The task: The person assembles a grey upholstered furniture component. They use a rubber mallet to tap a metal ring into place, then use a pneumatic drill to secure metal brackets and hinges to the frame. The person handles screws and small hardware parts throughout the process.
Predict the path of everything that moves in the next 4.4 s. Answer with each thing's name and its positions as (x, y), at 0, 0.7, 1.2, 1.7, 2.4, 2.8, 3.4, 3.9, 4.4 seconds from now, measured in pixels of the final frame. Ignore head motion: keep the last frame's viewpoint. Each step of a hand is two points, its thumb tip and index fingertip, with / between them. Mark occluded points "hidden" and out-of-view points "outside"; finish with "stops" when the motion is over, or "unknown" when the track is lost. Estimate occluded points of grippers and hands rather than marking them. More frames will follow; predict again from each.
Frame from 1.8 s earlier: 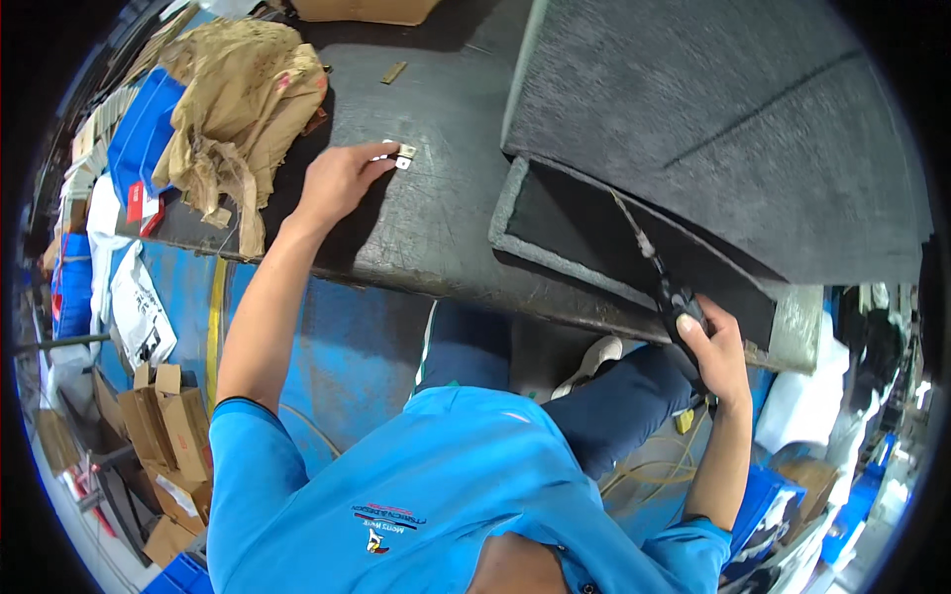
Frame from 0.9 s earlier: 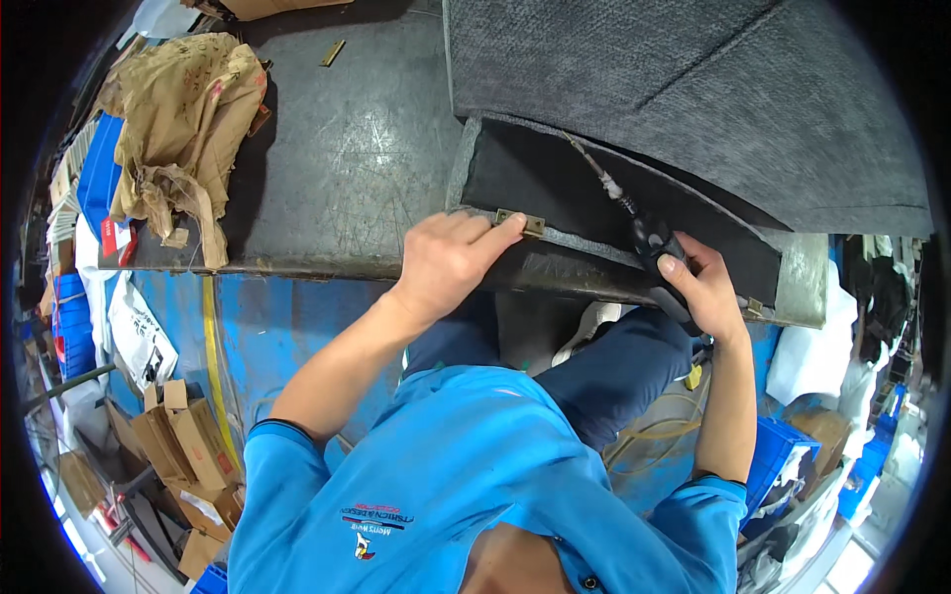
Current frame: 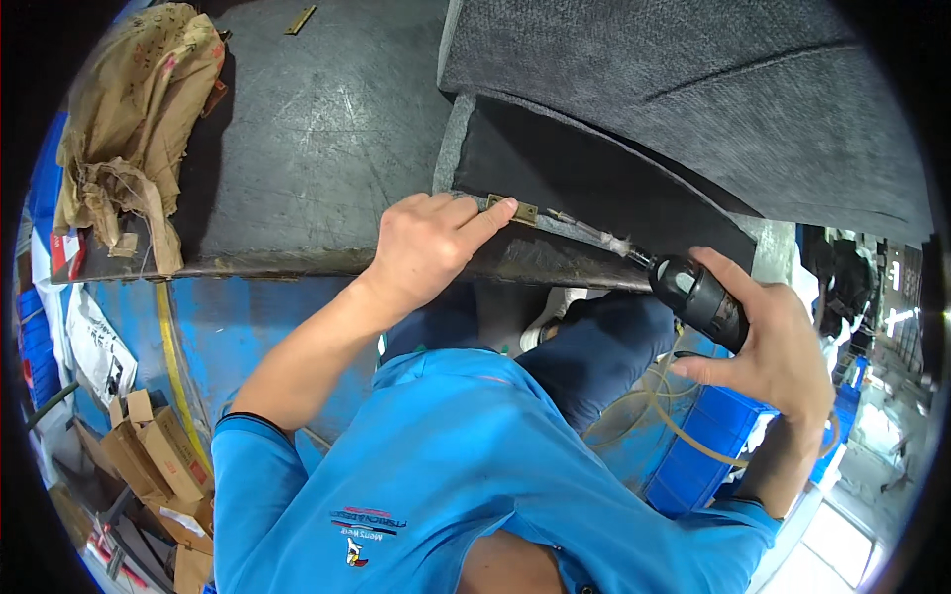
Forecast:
black pneumatic drill: (689, 291) (682, 268) (617, 232) (585, 241) (698, 314) (667, 336) (662, 317) (652, 260) (641, 252)
left hand: (478, 231)/(506, 209) (484, 232)/(514, 206) (480, 235)/(510, 207) (484, 234)/(510, 210) (449, 216)/(465, 206) (463, 247)/(482, 257) (496, 221)/(523, 236) (525, 206)/(546, 191) (525, 206)/(547, 191)
right hand: (685, 371)/(702, 256) (687, 362)/(700, 235) (680, 320)/(643, 188) (654, 305)/(611, 192) (676, 407)/(713, 276) (657, 419)/(678, 301) (657, 400)/(680, 276) (653, 361)/(683, 210) (663, 356)/(673, 204)

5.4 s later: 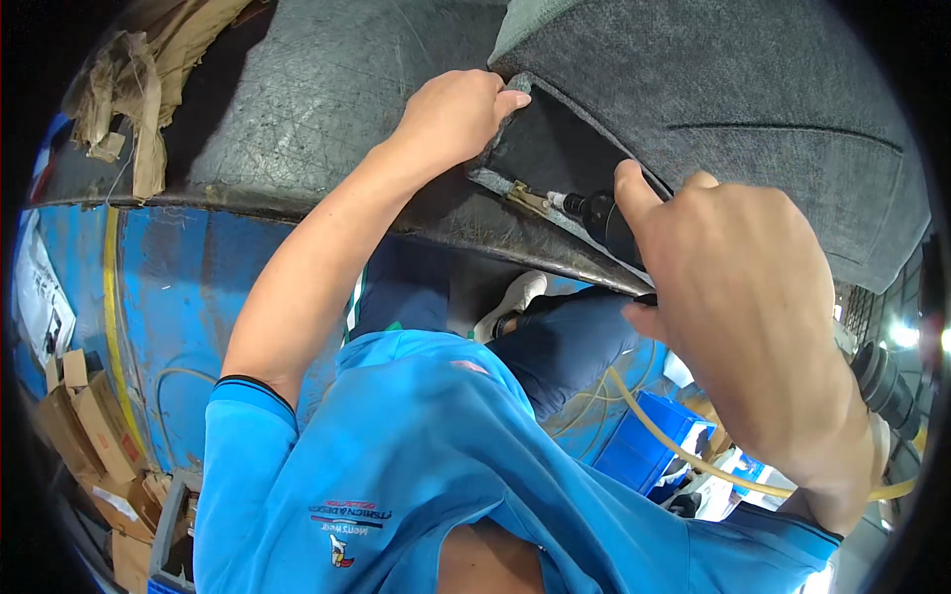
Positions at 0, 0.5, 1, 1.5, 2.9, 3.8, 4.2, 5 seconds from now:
black pneumatic drill: (609, 221) (597, 202) (670, 261) (627, 341) (896, 390) (868, 228) (871, 245) (871, 245)
grey upholstered lid with black lining: (572, 166) (563, 159) (593, 192) (593, 192) (593, 192) (593, 192) (593, 192) (840, 352)
left hand: (526, 98)/(490, 107) (519, 93)/(484, 108) (485, 84)/(489, 97) (569, 244)/(570, 256) unknown
right hand: (661, 306)/(652, 193) (655, 286)/(633, 180) (660, 325)/(691, 250) (639, 373)/(636, 330) (908, 428)/(896, 378) (882, 230)/(871, 221) (902, 270)/(900, 252) (812, 377)/(821, 302)

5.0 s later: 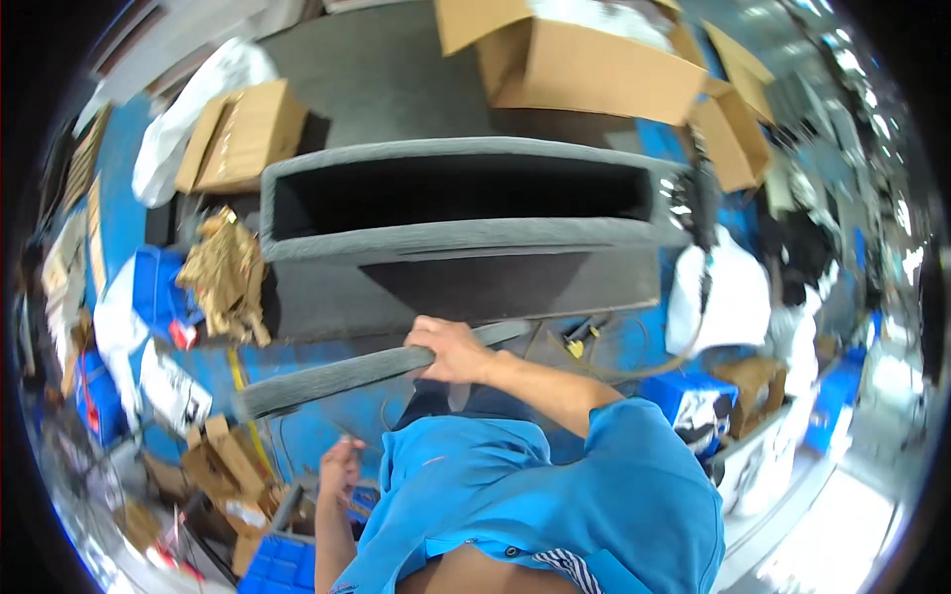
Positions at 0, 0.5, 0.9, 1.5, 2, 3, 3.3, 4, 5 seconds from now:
brass hinge: hidden hidden (328, 209) (326, 226) (315, 232) (319, 243) (330, 247) (322, 239) (354, 235)
grey upholstered lid with black lining: (389, 365) (474, 316) (478, 263) (471, 270) (486, 280) (480, 287) (459, 291) (480, 285) (454, 286)
left hand: (339, 434)/(355, 444) (334, 355)/(320, 320) (286, 226)/(288, 221) (274, 234)/(297, 260) (270, 234)/(293, 244) (270, 242)/(292, 256) (282, 249)/(299, 273) (268, 243)/(280, 244) (277, 247)/(314, 255)
right hand: (415, 373)/(412, 343) (492, 335)/(493, 307) (511, 275)/(515, 256) (503, 287)/(483, 278) (651, 215)/(660, 226) (639, 228)/(667, 228) (645, 235)/(647, 248) (632, 234)/(664, 209) (628, 221)/(635, 214)

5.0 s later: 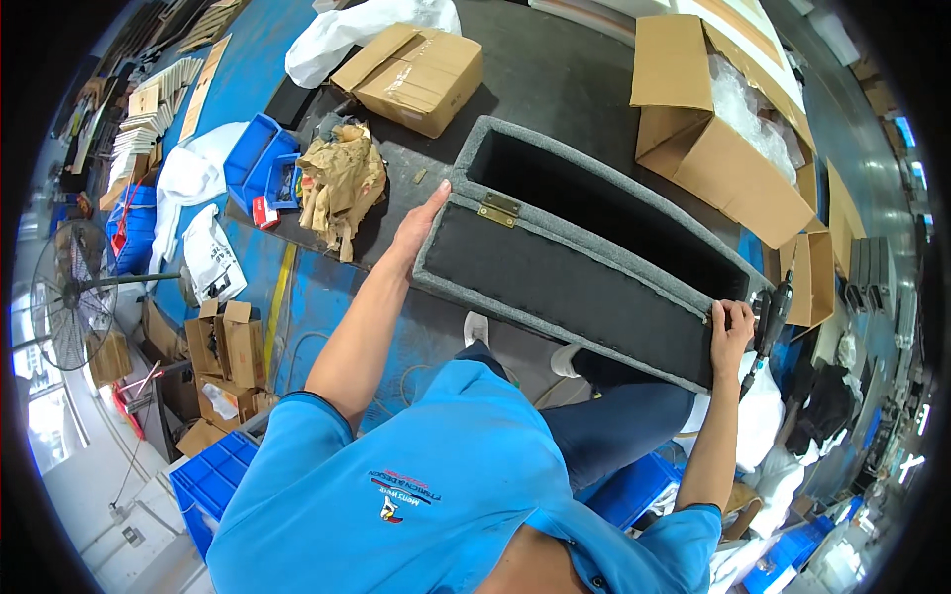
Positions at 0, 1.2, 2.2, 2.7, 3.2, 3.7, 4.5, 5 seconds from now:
grey upholstered lid with black lining: (572, 293) (571, 291) (570, 289) (566, 288) (570, 285) (568, 288) (601, 307) (621, 319)
left hand: (443, 184)/(466, 208) (444, 181)/(467, 208) (446, 182)/(476, 199) (446, 183)/(475, 199) (449, 182)/(478, 202) (444, 183)/(471, 202) (681, 257)/(663, 246) (697, 303)/(690, 302)

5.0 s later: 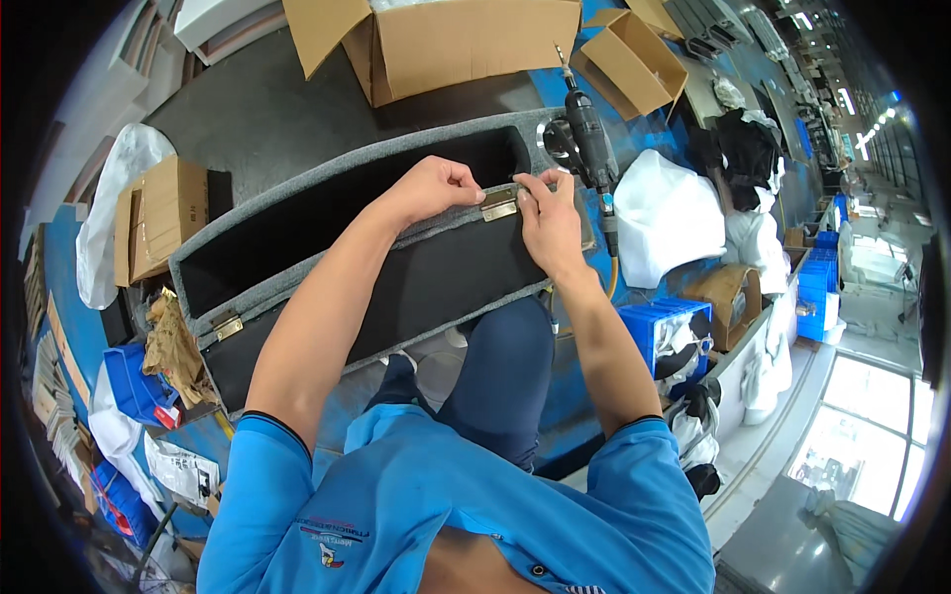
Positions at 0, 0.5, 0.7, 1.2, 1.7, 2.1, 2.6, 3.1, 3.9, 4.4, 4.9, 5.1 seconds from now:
black pneumatic drill: (587, 137) (587, 137) (587, 137) (587, 137) (599, 121) (643, 215) (607, 199) (595, 194) (560, 171) (565, 181) (490, 350) (454, 394)
left hand: (483, 198)/(478, 202) (485, 196)/(483, 197) (486, 196)/(484, 199) (482, 199)/(482, 200) (489, 199)/(488, 198) (491, 197)/(490, 197) (494, 197)/(492, 197) (494, 198)/(494, 199) (495, 198)/(494, 199) (494, 195)/(492, 194) (377, 365)/(394, 361) (305, 364)/(326, 366)
right hand: (525, 195)/(522, 180) (523, 210)/(557, 201) (519, 209)/(551, 219) (551, 191)/(568, 199) (583, 126)/(602, 128) (638, 250)/(652, 208) (612, 251)/(637, 189) (599, 247)/(637, 192) (590, 221)/(604, 151) (566, 243)/(606, 158) (500, 382)/(506, 328) (466, 421)/(471, 380)

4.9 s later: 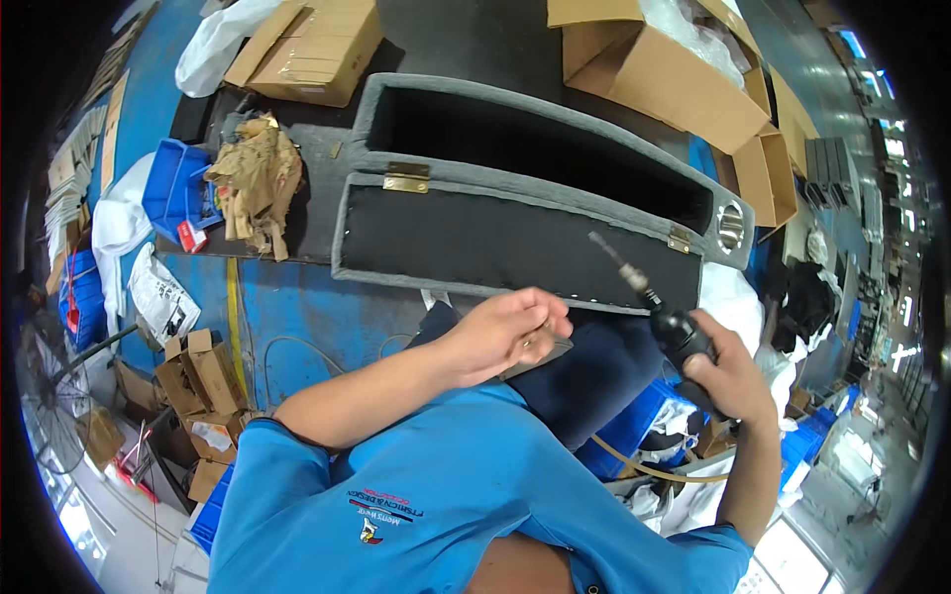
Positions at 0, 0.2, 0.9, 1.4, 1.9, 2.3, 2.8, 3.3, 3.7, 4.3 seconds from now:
black pneumatic drill: (681, 339) (632, 358) (626, 263) (533, 318) (493, 344) (528, 270) (511, 156) (515, 163) (519, 164) (518, 171)
left hand: (546, 302)/(562, 307) (484, 262)/(504, 276) (472, 140)/(482, 178) (411, 192)/(431, 188) (390, 231)/(407, 232) (354, 169)/(375, 194) (391, 158)/(394, 186) (387, 165)/(377, 197) (417, 155)/(401, 153) (415, 158)/(401, 166)
right hand: (681, 365)/(677, 330) (632, 386)/(628, 357) (623, 285)/(616, 270) (522, 335)/(536, 312) (466, 377)/(506, 339) (502, 292)/(533, 287) (491, 141)/(501, 171) (513, 149)/(501, 171) (512, 149)/(503, 170) (513, 157)/(505, 173)

